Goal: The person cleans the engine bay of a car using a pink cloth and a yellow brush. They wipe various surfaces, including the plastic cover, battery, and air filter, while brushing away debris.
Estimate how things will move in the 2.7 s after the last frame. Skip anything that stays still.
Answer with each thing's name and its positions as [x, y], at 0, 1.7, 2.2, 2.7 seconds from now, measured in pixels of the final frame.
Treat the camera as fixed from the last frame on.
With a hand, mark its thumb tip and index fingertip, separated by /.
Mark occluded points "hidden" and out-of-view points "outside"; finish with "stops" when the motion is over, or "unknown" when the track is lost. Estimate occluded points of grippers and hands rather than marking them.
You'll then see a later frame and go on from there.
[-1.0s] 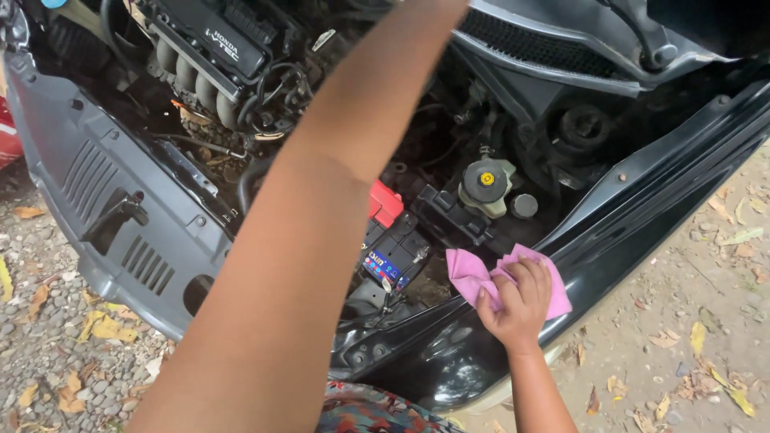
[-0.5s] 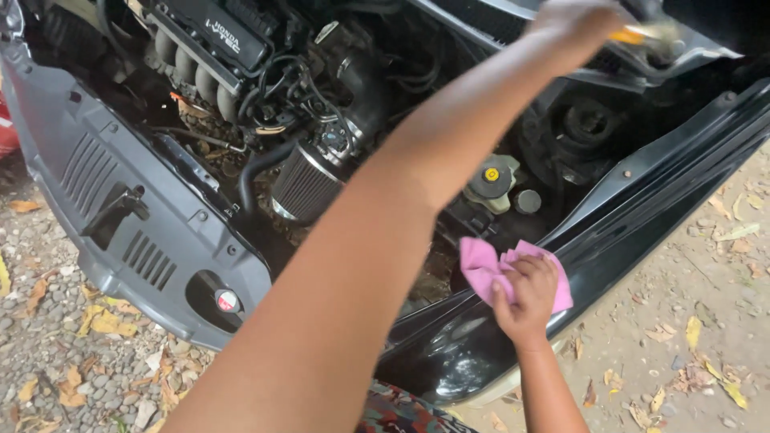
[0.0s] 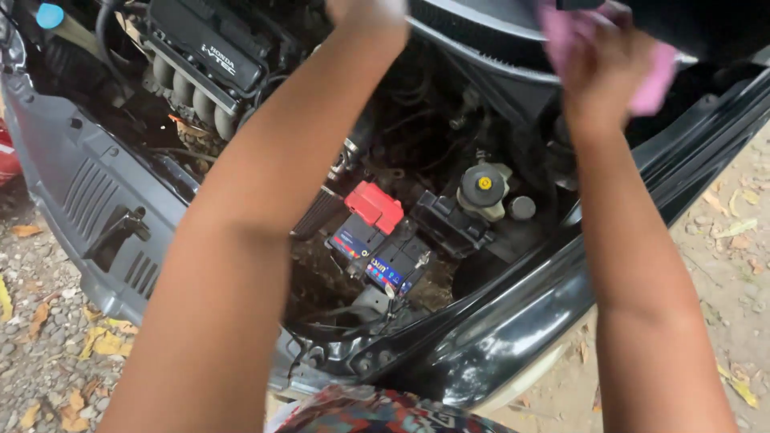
pink cloth: [605, 54] [565, 113] [556, 121] [565, 122]
right hand: [573, 43]/[583, 31] [572, 125]/[579, 114] [570, 128]/[573, 118] [578, 128]/[582, 116]

